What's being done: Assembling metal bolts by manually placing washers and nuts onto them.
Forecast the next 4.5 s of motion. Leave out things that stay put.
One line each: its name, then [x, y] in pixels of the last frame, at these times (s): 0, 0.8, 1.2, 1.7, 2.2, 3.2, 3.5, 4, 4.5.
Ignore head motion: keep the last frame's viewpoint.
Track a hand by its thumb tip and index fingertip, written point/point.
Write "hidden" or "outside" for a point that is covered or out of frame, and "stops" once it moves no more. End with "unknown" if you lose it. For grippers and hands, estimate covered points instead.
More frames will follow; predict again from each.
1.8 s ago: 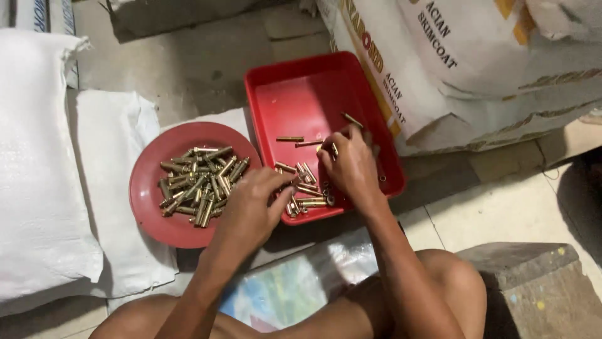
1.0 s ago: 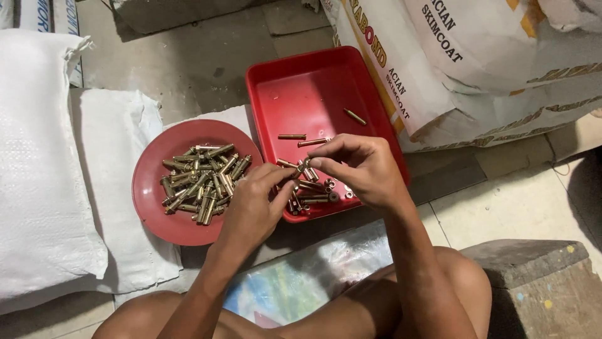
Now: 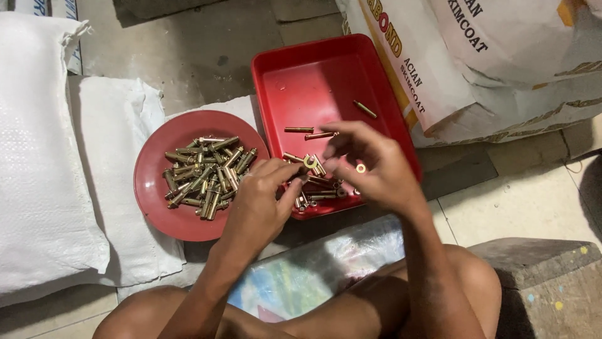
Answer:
brass sleeve anchor bolt: [302, 170] [292, 187] [309, 183] [310, 179] [310, 179] [313, 181] stops
small metal washer: [309, 162] [301, 186] [314, 182] [314, 179] hidden hidden hidden hidden hidden
small hex nut: hidden hidden [336, 179] [328, 170] [319, 178] [324, 182] [326, 182] [326, 184] hidden
left hand: [299, 182]/[305, 169] [286, 198]/[293, 186] [298, 197]/[302, 188] [299, 192]/[304, 182] [300, 193]/[305, 183] [301, 195]/[306, 186] [303, 196]/[307, 188] [301, 195]/[305, 186] [292, 177]/[298, 200]
right hand: [323, 173]/[321, 137] [345, 187]/[342, 177] [337, 185]/[337, 176] [329, 178]/[324, 165] [327, 185]/[319, 177] [330, 180]/[328, 181] [329, 180]/[329, 186] [333, 179]/[332, 184] [324, 195]/[318, 185]

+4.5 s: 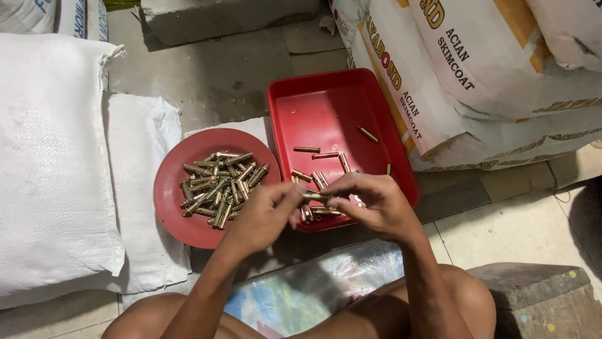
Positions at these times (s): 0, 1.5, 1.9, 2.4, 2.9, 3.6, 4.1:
brass sleeve anchor bolt: [315, 197] [255, 199] stops
brass sleeve anchor bolt: [368, 134] [368, 134] [368, 134] [368, 134] [346, 147] [350, 159] [360, 154]
left hand: [301, 187]/[305, 209] [313, 204]/[320, 182] [319, 181]/[318, 171] [310, 176]/[313, 158] [314, 182]/[317, 168] [321, 164]/[325, 155] [329, 148]/[328, 140]
right hand: [329, 204]/[323, 194] [329, 202]/[325, 188] [345, 171]/[340, 158] [335, 179]/[331, 167] [346, 163]/[339, 151] [356, 161]/[357, 153] [369, 153]/[367, 144]

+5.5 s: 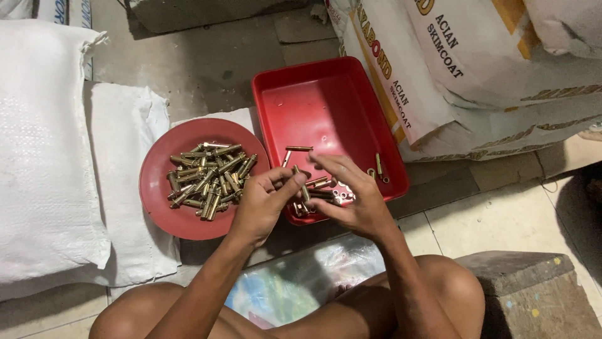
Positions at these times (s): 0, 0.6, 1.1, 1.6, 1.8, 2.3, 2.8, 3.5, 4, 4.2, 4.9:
brass sleeve anchor bolt: [302, 186] [326, 174] [316, 178] [315, 179] [323, 162] [315, 173] [319, 187] [309, 169] [321, 179] [315, 190] [325, 181]
small metal washer: hidden hidden hidden hidden hidden hidden hidden hidden hidden [347, 178] [328, 174]
left hand: [303, 176]/[306, 180] [294, 171]/[298, 164] [308, 196]/[312, 175] [306, 188]/[308, 178] [313, 174]/[313, 166] [321, 180]/[316, 164] [321, 184]/[315, 209] [301, 181]/[303, 170] [313, 194]/[313, 190] [309, 197]/[313, 187] [313, 190]/[316, 180]
right hand: [306, 201]/[309, 163] [334, 173]/[331, 164] [328, 177]/[322, 171] [329, 181]/[322, 172] [329, 164]/[331, 152] [327, 171]/[328, 172] [309, 213]/[315, 164] [356, 173]/[356, 155] [355, 182]/[356, 172] [349, 184]/[351, 174] [334, 177]/[333, 169]

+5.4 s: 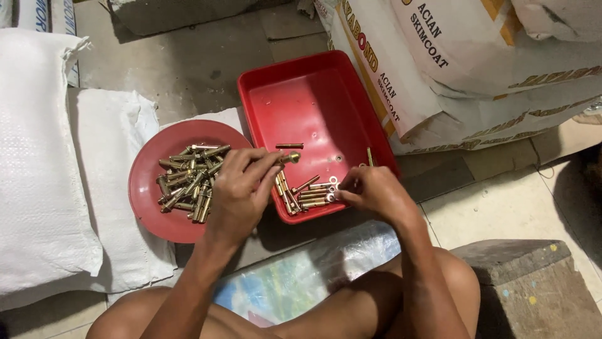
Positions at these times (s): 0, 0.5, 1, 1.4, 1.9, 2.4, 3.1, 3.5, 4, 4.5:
brass sleeve anchor bolt: [285, 159] [307, 182] [294, 173] [302, 182] [300, 181] [302, 181] stops
small metal washer: [294, 156] [315, 178] [299, 166] [308, 178] [310, 179] [311, 179] hidden hidden hidden hidden
small hex nut: hidden [334, 187] [330, 178] [313, 177] [313, 177] [315, 177] [312, 178] [313, 181] stops
left hand: [280, 168]/[282, 156] [305, 195]/[309, 185] [291, 189]/[295, 180] [294, 194]/[301, 182] [291, 191]/[296, 180] stops
right hand: [341, 193]/[345, 187] [337, 192]/[337, 184] [333, 184]/[331, 172] [319, 184]/[318, 172] [316, 182]/[314, 174] [325, 181]/[319, 171] [318, 182]/[312, 175] [315, 187]/[312, 173] [324, 173]/[322, 181] [318, 178]/[323, 188]

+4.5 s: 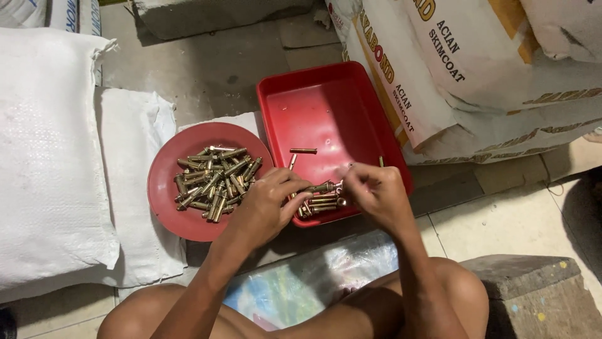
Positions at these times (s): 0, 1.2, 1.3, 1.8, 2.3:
brass sleeve anchor bolt: [319, 188] [330, 163] [322, 170] [321, 179] [322, 177]
small hex nut: [330, 186] [333, 150] [321, 158] [306, 178] [305, 177]
left hand: [306, 195]/[309, 187] [301, 180]/[307, 148] [286, 172]/[303, 152] [303, 181]/[306, 172] [302, 177]/[305, 174]
right hand: [334, 183]/[338, 192] [326, 180]/[324, 176] [320, 183]/[321, 176] [327, 187]/[331, 176] [335, 187]/[334, 173]

